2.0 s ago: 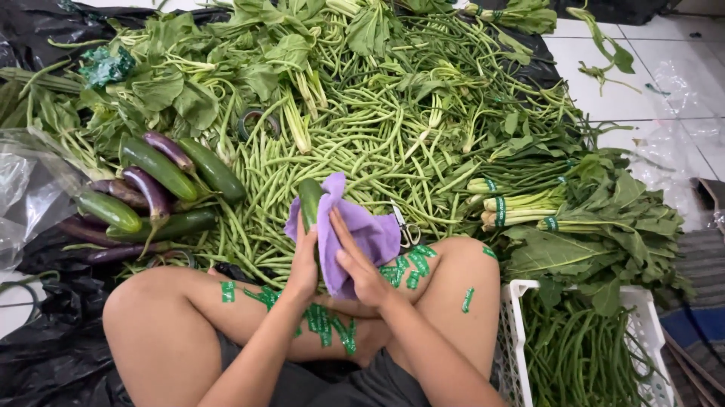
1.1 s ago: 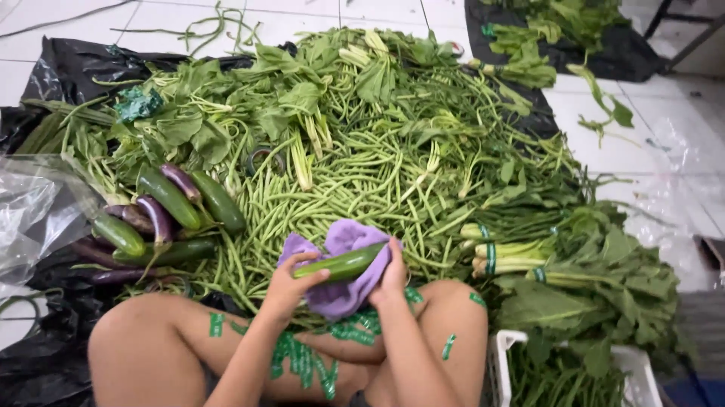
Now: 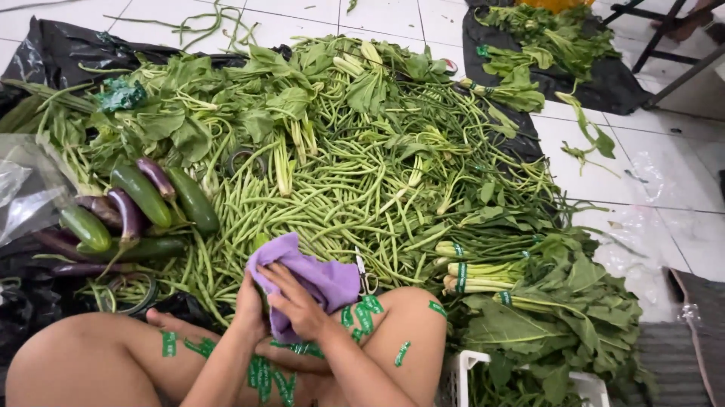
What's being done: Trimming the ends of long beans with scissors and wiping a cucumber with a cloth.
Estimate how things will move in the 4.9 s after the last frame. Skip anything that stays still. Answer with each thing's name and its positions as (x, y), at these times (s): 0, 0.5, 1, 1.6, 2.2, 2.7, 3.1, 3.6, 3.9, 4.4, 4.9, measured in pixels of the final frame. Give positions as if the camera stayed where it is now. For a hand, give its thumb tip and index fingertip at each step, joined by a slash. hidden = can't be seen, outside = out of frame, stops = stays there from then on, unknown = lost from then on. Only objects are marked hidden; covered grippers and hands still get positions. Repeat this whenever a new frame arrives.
green cucumber: (265, 271) (292, 302) hidden hidden hidden (287, 292) (283, 286) (285, 295) (287, 301) (302, 311) (293, 313)
purple cloth: (304, 283) (308, 273) (291, 279) (292, 277) (282, 274) (278, 255) (275, 245) (247, 270) (293, 249) (291, 251) (284, 252)
left hand: (247, 270)/(270, 267) (288, 283)/(288, 276) (274, 261)/(281, 255) (273, 245)/(289, 247) (238, 253)/(263, 253) (265, 260)/(291, 259) (259, 258)/(285, 249) (219, 251)/(250, 239) (264, 275)/(298, 270) (291, 301)/(299, 274) (285, 298)/(289, 272)
right hand: (272, 296)/(259, 269) (294, 271)/(297, 241) (274, 321)/(264, 278) (267, 347)/(283, 283) (259, 307)/(258, 264) (296, 267)/(294, 231) (290, 261)/(288, 227) (243, 319)/(222, 281) (305, 262)/(310, 230) (320, 257)/(327, 232) (308, 255)/(319, 225)

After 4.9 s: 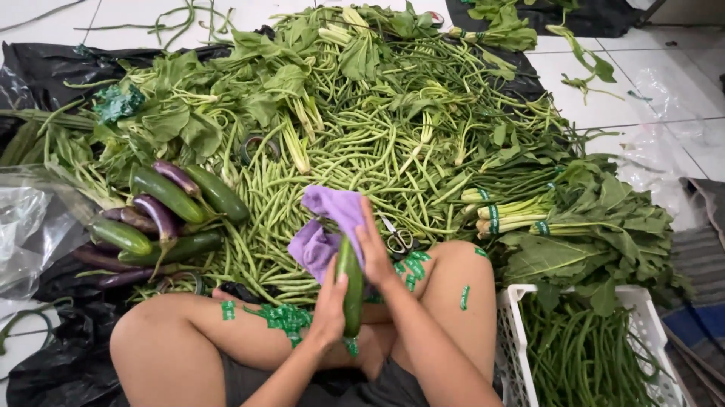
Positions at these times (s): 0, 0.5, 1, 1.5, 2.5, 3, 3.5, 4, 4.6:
green cucumber: (350, 285) (322, 280) hidden hidden (339, 264) (345, 300) (351, 280) (357, 260) (301, 255)
purple cloth: (330, 230) (326, 225) (322, 244) (321, 242) (340, 237) (363, 252) (365, 255) (372, 254) (355, 279)
left hand: (342, 271)/(336, 249) (293, 244)/(311, 239) (296, 247)/(318, 237) (283, 240)/(309, 237) (362, 270)/(331, 254) (364, 278)/(357, 292) (371, 275)/(365, 287) (370, 296)/(356, 241) (259, 242)/(311, 234)
right hand: (353, 227)/(356, 198) (326, 246)/(333, 209) (331, 257)/(328, 226) (312, 291)/(305, 245) (348, 240)/(352, 232) (398, 240)/(379, 226) (380, 228)/(389, 220) (397, 207)/(393, 217) (353, 234)/(361, 238)

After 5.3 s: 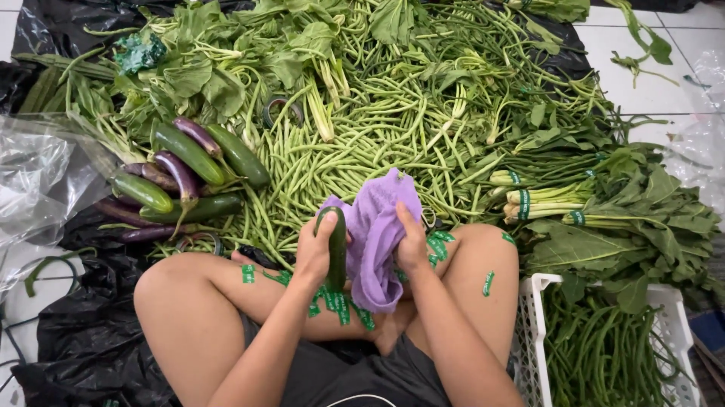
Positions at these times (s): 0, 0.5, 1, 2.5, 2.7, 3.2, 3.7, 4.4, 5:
green cucumber: (334, 249) (359, 233) (377, 254) hidden hidden hidden hidden (346, 276) (354, 273)
purple cloth: (375, 237) (361, 241) (393, 238) (366, 236) (357, 233) (353, 241) (359, 234) (371, 240) (375, 244)
left hand: (334, 211)/(346, 233) (365, 245)/(357, 231) (383, 259)/(374, 253) (341, 226)/(354, 237) (347, 231)/(361, 240) (353, 231)/(366, 235) (348, 236)/(363, 240) (344, 237)/(359, 246) (345, 232)/(359, 246)
right hand: (395, 209)/(389, 200) (371, 203)/(377, 195) (421, 189)/(397, 192) (347, 240)/(353, 200) (354, 248)/(331, 219) (338, 266)/(319, 238) (331, 280)/(318, 244) (352, 241)/(341, 211) (367, 217)/(367, 187)

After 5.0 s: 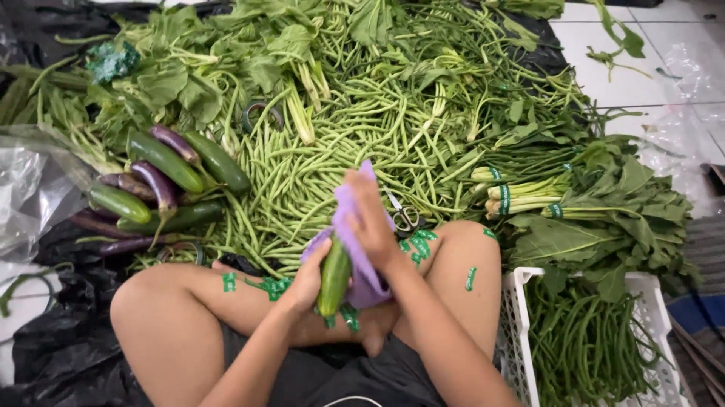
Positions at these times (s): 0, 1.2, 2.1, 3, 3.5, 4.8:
green cucumber: (335, 271) (316, 253) hidden (345, 256) (342, 266) (346, 250)
purple cloth: (355, 241) (347, 232) (342, 219) (355, 236) (356, 230) (351, 237)
left hand: (325, 230)/(340, 244) (304, 221)/(325, 236) (317, 224)/(334, 234) (335, 230)/(348, 246) (337, 230)/(347, 242) (340, 227)/(348, 239)
right hand: (346, 214)/(345, 184) (333, 241)/(333, 192) (328, 264)/(313, 227) (361, 196)/(363, 165) (356, 207)/(357, 178) (359, 216)/(368, 182)

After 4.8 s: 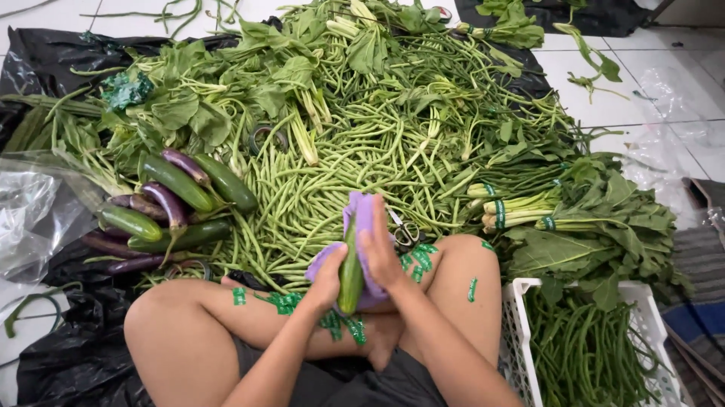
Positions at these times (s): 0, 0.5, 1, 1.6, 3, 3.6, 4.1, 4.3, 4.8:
green cucumber: (351, 266) (362, 276) (363, 270) (359, 269) (313, 226) (321, 252) (330, 281) stops
purple cloth: (357, 252) (355, 250) (357, 244) (352, 243) (312, 260) (327, 245) (343, 242) (330, 245) (345, 243)
left hand: (346, 243)/(352, 255) (359, 257)/(365, 273) (352, 251)/(366, 278) (348, 248)/(363, 275) (305, 242)/(318, 243) (338, 249)/(354, 257) (328, 240)/(339, 247) stops
right hand: (365, 231)/(373, 199) (382, 215)/(377, 208) (395, 208)/(385, 210) (378, 220)/(379, 204) (305, 303)/(287, 284) (316, 290)/(295, 259) (348, 247)/(344, 213) (325, 276)/(308, 239) (343, 245)/(355, 204)

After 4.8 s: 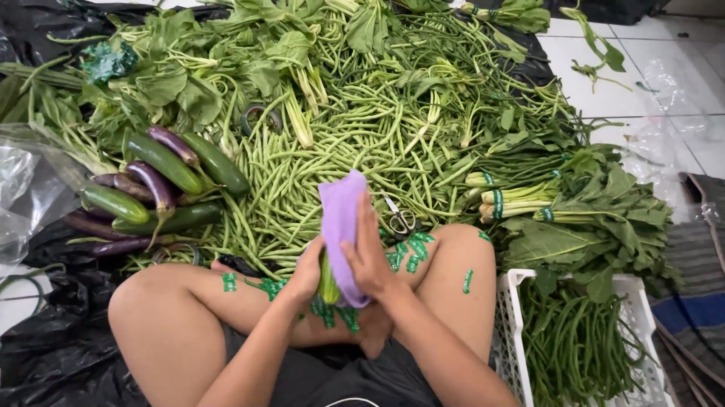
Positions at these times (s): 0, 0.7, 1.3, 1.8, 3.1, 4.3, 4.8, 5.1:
green cucumber: (328, 271) (353, 277) (344, 269) (344, 256) (344, 264) (317, 268) (316, 269) (350, 265)
left hand: (330, 231)/(337, 239) (353, 245)/(364, 271) (344, 245)/(352, 269) (338, 240)/(349, 262) (338, 240)/(350, 258) (313, 227)/(334, 236) (324, 232)/(343, 249) (335, 239)/(354, 258)
right hand: (342, 237)/(355, 195) (385, 209)/(379, 203) (382, 202)/(376, 218) (370, 201)/(374, 210) (357, 210)/(361, 195) (334, 266)/(312, 227) (327, 273)/(320, 223) (358, 211)/(354, 184)

